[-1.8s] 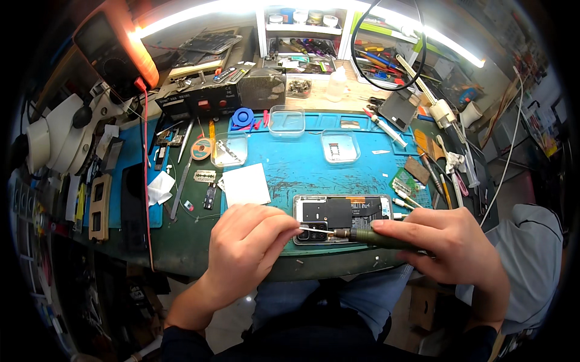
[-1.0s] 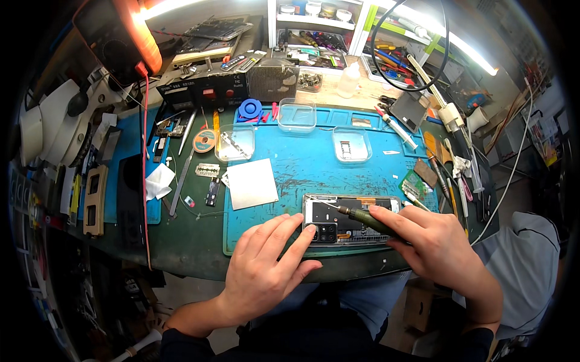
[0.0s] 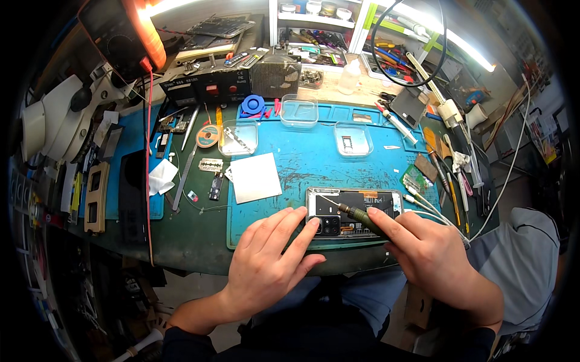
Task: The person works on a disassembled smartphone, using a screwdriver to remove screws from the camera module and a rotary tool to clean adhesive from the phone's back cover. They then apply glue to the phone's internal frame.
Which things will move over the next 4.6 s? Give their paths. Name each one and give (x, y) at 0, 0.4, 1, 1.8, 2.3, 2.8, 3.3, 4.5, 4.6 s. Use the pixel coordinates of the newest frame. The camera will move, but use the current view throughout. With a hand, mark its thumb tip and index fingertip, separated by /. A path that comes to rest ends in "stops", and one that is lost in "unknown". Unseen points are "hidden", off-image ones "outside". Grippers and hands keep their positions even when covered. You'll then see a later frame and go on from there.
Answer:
green rotary tool: (368, 220) (366, 224) (367, 260) (375, 224) (371, 222) (372, 222) (364, 255) (362, 296) (362, 298)
left hand: (318, 259)/(314, 222) (319, 259)/(313, 221) (296, 249)/(294, 237) (286, 313)/(254, 299) (299, 258)/(285, 199) (304, 253)/(291, 190) (314, 260)/(314, 224) (355, 297)/(353, 291) (356, 298)/(355, 292)
right hand: (398, 246)/(372, 211) (399, 250)/(370, 215) (396, 274)/(369, 250) (402, 251)/(385, 215) (398, 247)/(378, 214) (397, 246)/(377, 214) (364, 282)/(360, 235) (346, 310)/(338, 297) (348, 312)/(337, 303)

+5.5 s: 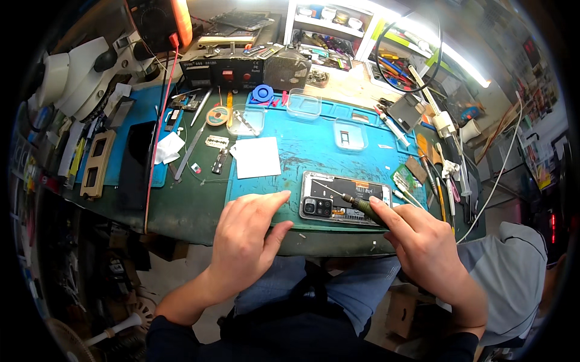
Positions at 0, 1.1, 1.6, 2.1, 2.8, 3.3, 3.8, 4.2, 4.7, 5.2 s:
green rotary tool: (368, 209) (357, 208) (358, 224) (360, 241) (354, 310) (432, 238) (415, 256) (418, 255) (420, 227) (419, 230)
left hand: (288, 227)/(287, 190) (295, 233)/(290, 181) (293, 230)/(287, 180) (292, 230)/(292, 185) (253, 267)/(262, 272) (283, 310)/(280, 296) (297, 240)/(308, 199) stops
right hand: (396, 237)/(374, 200) (393, 238)/(363, 200) (394, 252)/(362, 216) (394, 269)/(364, 235) (378, 329)/(359, 293) (439, 258)/(440, 232) (425, 271)/(421, 248) (421, 272)/(425, 246) (435, 251)/(428, 221) (435, 254)/(428, 223)

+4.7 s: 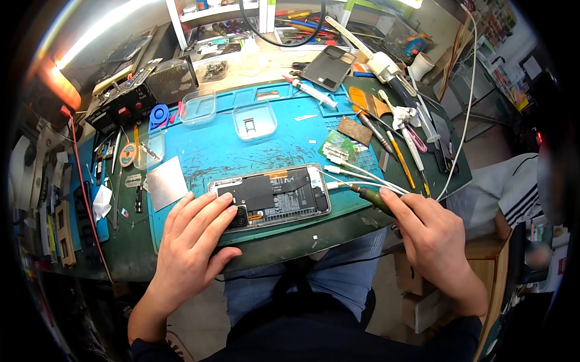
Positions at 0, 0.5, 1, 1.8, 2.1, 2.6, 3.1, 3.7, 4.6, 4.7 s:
green rotary tool: (377, 199) (377, 202) (378, 211) (378, 211) (376, 212) (382, 224) (383, 233) (374, 243) (355, 254) (355, 254)
right hand: (406, 222)/(384, 190) (408, 225)/(385, 194) (408, 236)/(385, 203) (407, 239)/(387, 205) (406, 238)/(385, 205) (409, 250)/(389, 218) (409, 257)/(389, 227) (393, 262)/(378, 236) (364, 274)/(361, 248) (364, 274)/(361, 247)

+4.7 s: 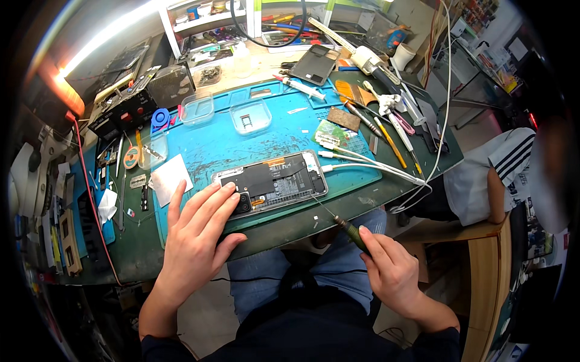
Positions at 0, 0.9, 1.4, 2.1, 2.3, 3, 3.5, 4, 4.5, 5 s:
green rotary tool: (356, 236) (344, 239) (341, 247) (328, 248) (320, 249) (321, 249) (312, 251) (308, 276) (353, 311) (380, 191)
right hand: (367, 256)/(361, 228) (358, 259)/(351, 232) (354, 263)/(346, 238) (350, 265)/(334, 238) (346, 267)/(326, 241) (342, 269)/(329, 241) (342, 270)/(319, 243) (335, 282)/(311, 266) (366, 321)/(341, 288) (398, 216)/(386, 185)

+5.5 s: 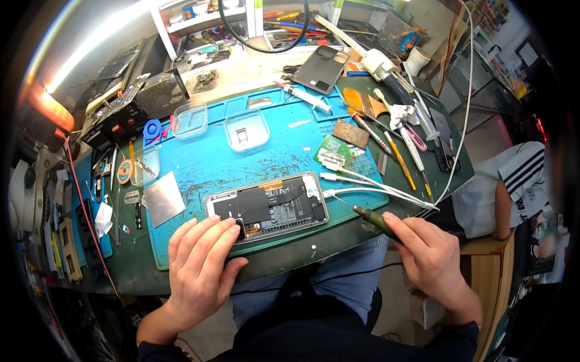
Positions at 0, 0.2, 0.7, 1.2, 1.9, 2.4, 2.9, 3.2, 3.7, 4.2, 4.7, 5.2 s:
green rotary tool: (381, 223) (381, 223) (376, 230) (401, 229) (163, 296) (73, 247) stops
white toothbrush: (408, 138) (408, 138) (408, 138) (408, 138) (406, 133) (401, 152) (367, 201) (389, 182) (394, 190) (256, 210) (275, 179) (261, 253)
left hand: (242, 259)/(235, 229) (241, 258)/(235, 229) (240, 260)/(235, 232) (334, 293)/(353, 254) (173, 302)/(162, 276) (78, 254)/(69, 247) (95, 255)/(84, 240) (187, 254)/(175, 230) (213, 247)/(201, 214) (192, 242)/(167, 207) (195, 241)/(175, 201) (190, 244)/(168, 200)
right hand: (399, 242)/(386, 216) (399, 242)/(386, 217) (390, 253)/(382, 223) (391, 255)/(405, 215) (412, 149)/(410, 126) (421, 153)/(410, 158) (382, 229)/(373, 205) (394, 230)/(389, 205) (390, 238)/(386, 212) (303, 211)/(268, 192) (310, 201)/(281, 177) (303, 239)/(263, 227)

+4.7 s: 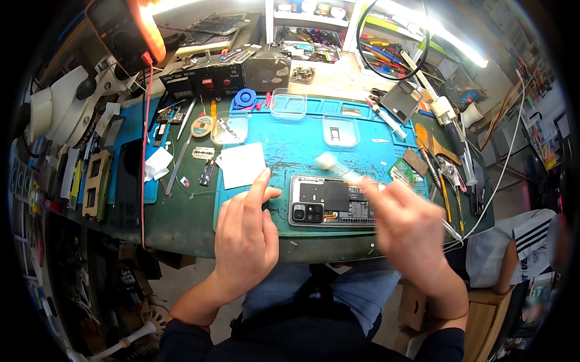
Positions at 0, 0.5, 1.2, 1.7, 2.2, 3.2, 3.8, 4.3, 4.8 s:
white toothbrush: (357, 179) (326, 240) (333, 239) (346, 245) (418, 242) (367, 273) (404, 203) (349, 202) (426, 202)
left hand: (262, 214)/(268, 168) (254, 215)/(260, 165) (257, 215)/(267, 174) (259, 219)/(280, 177) (264, 220)/(286, 189) (261, 217)/(282, 189) (260, 221)/(284, 190) (263, 219)/(286, 189) (261, 218)/(281, 191)
right hand: (382, 205)/(369, 178) (368, 236)/(345, 215) (367, 257)/(343, 242) (376, 264)/(359, 246) (426, 267)/(425, 248) (396, 282)/(387, 265) (424, 224)/(422, 204) (373, 232)/(365, 207) (434, 220)/(433, 197)

